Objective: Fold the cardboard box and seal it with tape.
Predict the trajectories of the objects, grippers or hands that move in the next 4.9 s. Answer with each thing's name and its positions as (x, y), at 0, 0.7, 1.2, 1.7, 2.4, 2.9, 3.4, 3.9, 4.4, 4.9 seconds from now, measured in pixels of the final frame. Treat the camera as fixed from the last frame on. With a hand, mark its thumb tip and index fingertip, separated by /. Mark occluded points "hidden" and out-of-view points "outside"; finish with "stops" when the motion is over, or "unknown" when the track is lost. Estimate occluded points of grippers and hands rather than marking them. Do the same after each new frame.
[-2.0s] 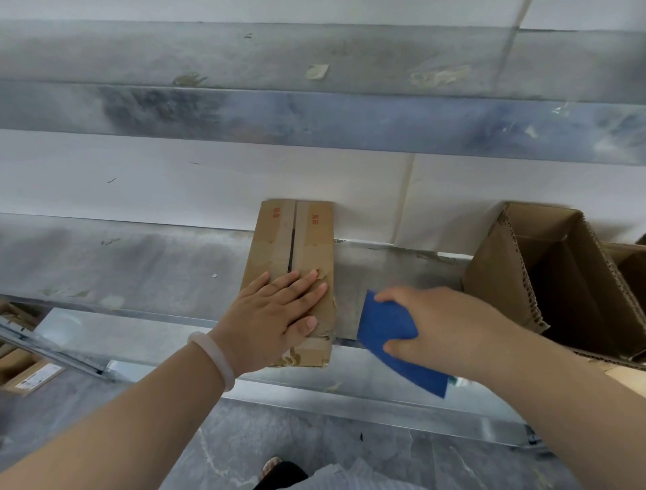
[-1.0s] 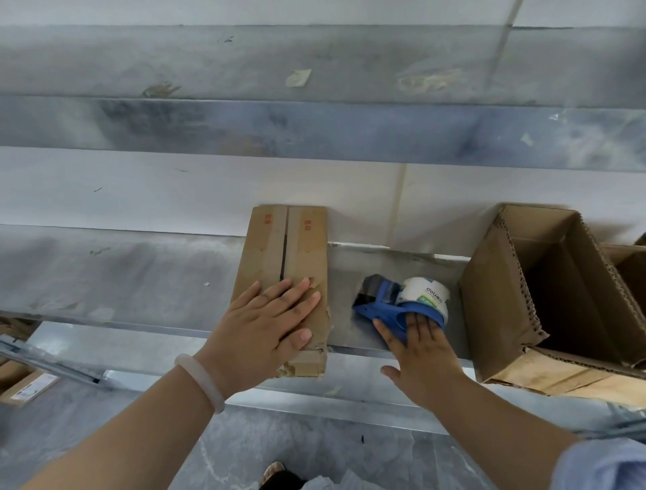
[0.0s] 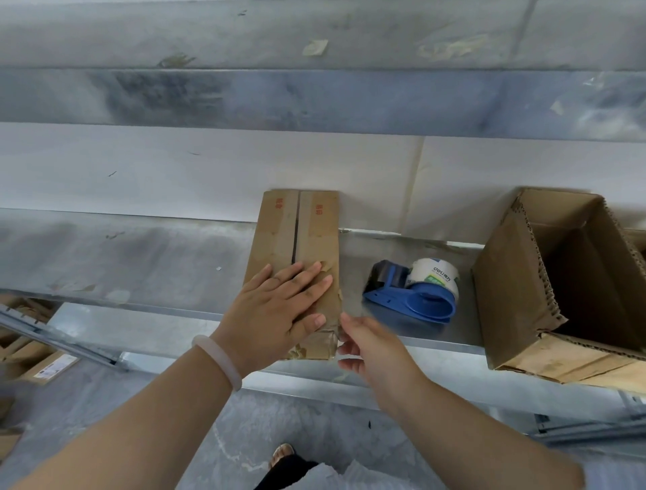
left hand: (322, 310)/(324, 279) (318, 308)/(326, 278) (306, 300)/(317, 286) (273, 328)/(289, 284) (240, 287)/(241, 250) (268, 323)/(288, 302) (256, 321)/(280, 308) (255, 315)/(246, 261) (251, 297)/(247, 263) (262, 292)/(243, 260)
right hand: (339, 314)/(334, 328) (345, 310)/(335, 311) (312, 333)/(310, 301) (321, 323)/(314, 290) (337, 303)/(351, 269) (300, 321)/(297, 291) (314, 324)/(303, 299) (311, 323)/(335, 278) (318, 310)/(340, 279) (314, 302)/(316, 286)

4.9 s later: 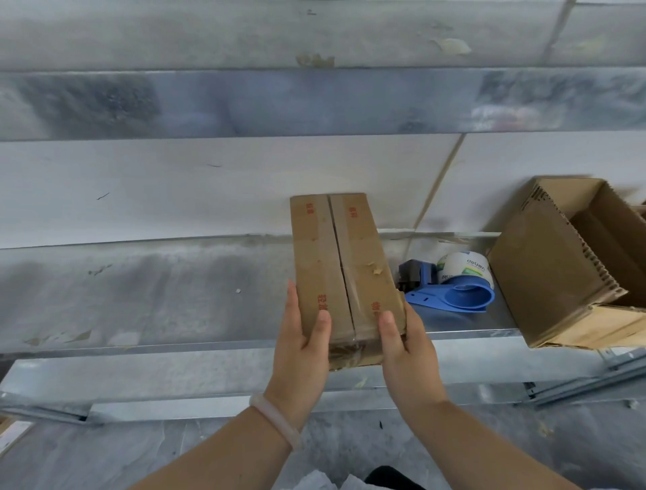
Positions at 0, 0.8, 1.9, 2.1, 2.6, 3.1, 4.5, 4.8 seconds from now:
taped cardboard box with red print: (342, 275) (315, 334) (285, 309) (303, 308) (333, 287) stops
blue tape dispenser with tape roll: (448, 283) (448, 283) (448, 283) (448, 283) (448, 283) (450, 289) (508, 300) (560, 310)
left hand: (326, 308)/(291, 277) (237, 271)/(232, 252) (247, 345)/(221, 284) (292, 376)/(253, 292) (333, 367)/(307, 289) (354, 299)/(326, 256) (502, 313)/(503, 306) (508, 321)/(530, 335)
right hand: (384, 310)/(378, 294) (386, 305)/(379, 294) (320, 351)/(331, 298) (321, 389)/(327, 323) (435, 306)/(458, 244) (472, 299)/(484, 262) (534, 303)/(495, 299) (631, 311)/(532, 297)

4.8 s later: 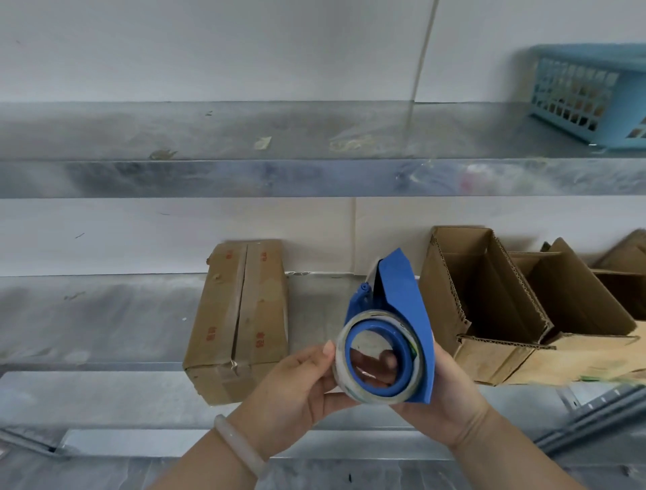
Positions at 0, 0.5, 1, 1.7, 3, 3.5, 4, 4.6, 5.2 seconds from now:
blue tape dispenser with tape roll: (387, 333) (380, 345) (357, 371) (351, 380) (348, 375) (342, 367) (327, 362) (330, 359) (376, 358)
left hand: (336, 339)/(365, 354) (312, 314)/(325, 312) (299, 312)/(314, 321) (290, 326)/(302, 330) (157, 349)/(173, 345) (158, 353)/(173, 350) (179, 348)/(175, 340) (262, 335)/(266, 313) (259, 343)/(268, 317)
right hand: (412, 331)/(371, 322) (410, 351)/(380, 298) (370, 399)/(358, 323) (364, 410)/(346, 332) (358, 391)/(324, 340) (354, 384)/(317, 335) (334, 377)/(300, 334) (337, 374)/(307, 331) (380, 373)/(344, 331)

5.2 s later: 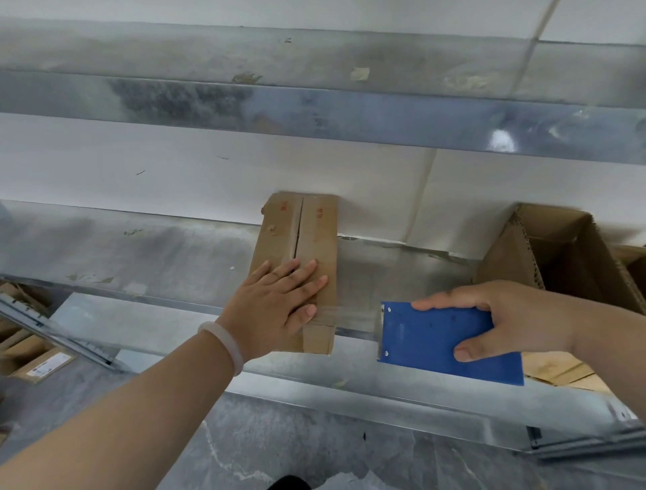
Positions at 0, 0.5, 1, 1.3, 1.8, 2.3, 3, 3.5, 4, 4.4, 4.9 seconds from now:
blue tape dispenser with tape roll: (449, 340) (382, 343) (380, 334) (397, 305) (415, 279) (408, 286) (399, 287) stops
left hand: (313, 303)/(322, 278) (315, 301)/(326, 272) (315, 298)/(326, 272) (314, 298)/(326, 272) (315, 298)/(324, 272) (318, 296)/(322, 265) (285, 270)/(302, 255) (281, 321)/(296, 294) (263, 294)/(280, 273) (272, 291)/(266, 258) (249, 287)/(253, 256)
right hand: (449, 356)/(413, 306) (361, 347)/(347, 294) (369, 327)/(348, 307) (384, 304)/(376, 253) (421, 310)/(394, 271) (400, 330)/(394, 291) (333, 288)/(346, 267) (306, 318)/(306, 286) (319, 310)/(316, 278) (304, 296)/(334, 267) (312, 302)/(332, 268)

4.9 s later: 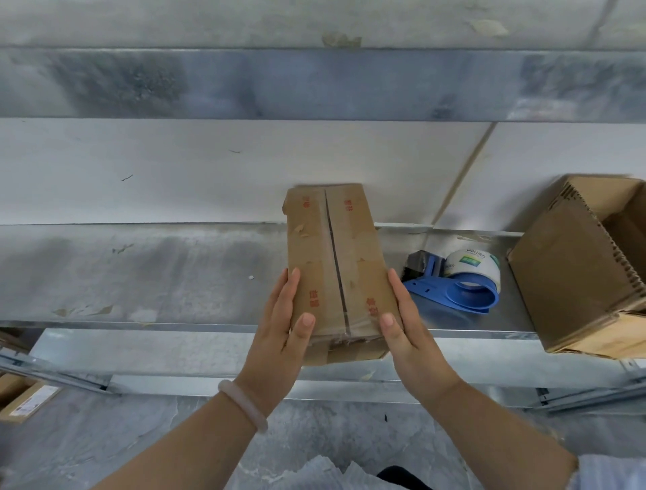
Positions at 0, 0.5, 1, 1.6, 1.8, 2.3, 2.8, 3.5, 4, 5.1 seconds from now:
taped cardboard box with red print: (338, 269) (338, 269) (336, 269) (340, 269) (338, 270) (348, 285) (309, 294) (301, 284) stops
left hand: (310, 309)/(297, 267) (343, 333)/(340, 308) (336, 327)/(341, 308) (308, 336)/(317, 293) (307, 333)/(313, 296) (382, 376)/(377, 341) (244, 264)/(232, 228) (255, 262)/(258, 234) (278, 295)/(291, 255) (276, 287)/(287, 258)
right hand: (381, 314)/(389, 270) (356, 336)/(348, 306) (356, 330)/(348, 304) (379, 331)/(380, 277) (379, 327)/(376, 277) (412, 305)/(440, 280) (386, 256)/(400, 233) (341, 266)/(348, 230) (324, 298)/(315, 254) (316, 304)/(305, 255)

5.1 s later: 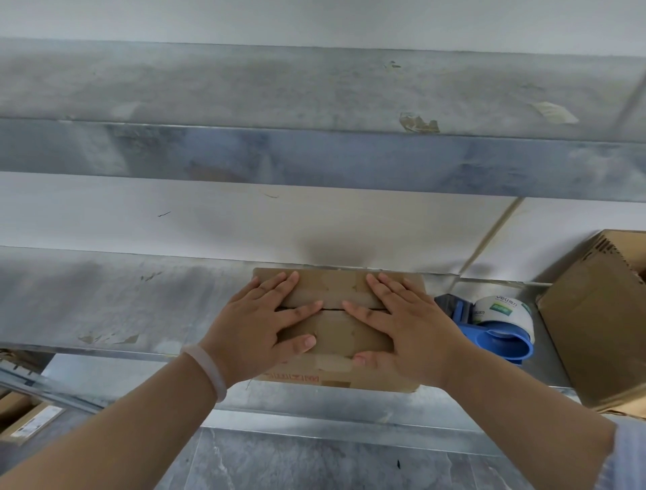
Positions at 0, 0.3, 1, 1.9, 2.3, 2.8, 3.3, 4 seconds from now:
taped cardboard box with red print: (337, 326) (337, 326) (337, 327) (338, 333) (328, 351) (167, 445) outside outside
left hand: (312, 331)/(320, 299) (312, 332)/(305, 282) (289, 295)/(275, 263) (278, 325)/(256, 286) (259, 361)/(216, 317) outside outside outside
right hand: (355, 353)/(340, 297) (358, 357)/(358, 279) (388, 300)/(400, 268) (402, 297)/(413, 269) (397, 320)/(401, 277) (277, 378)/(269, 318) outside outside

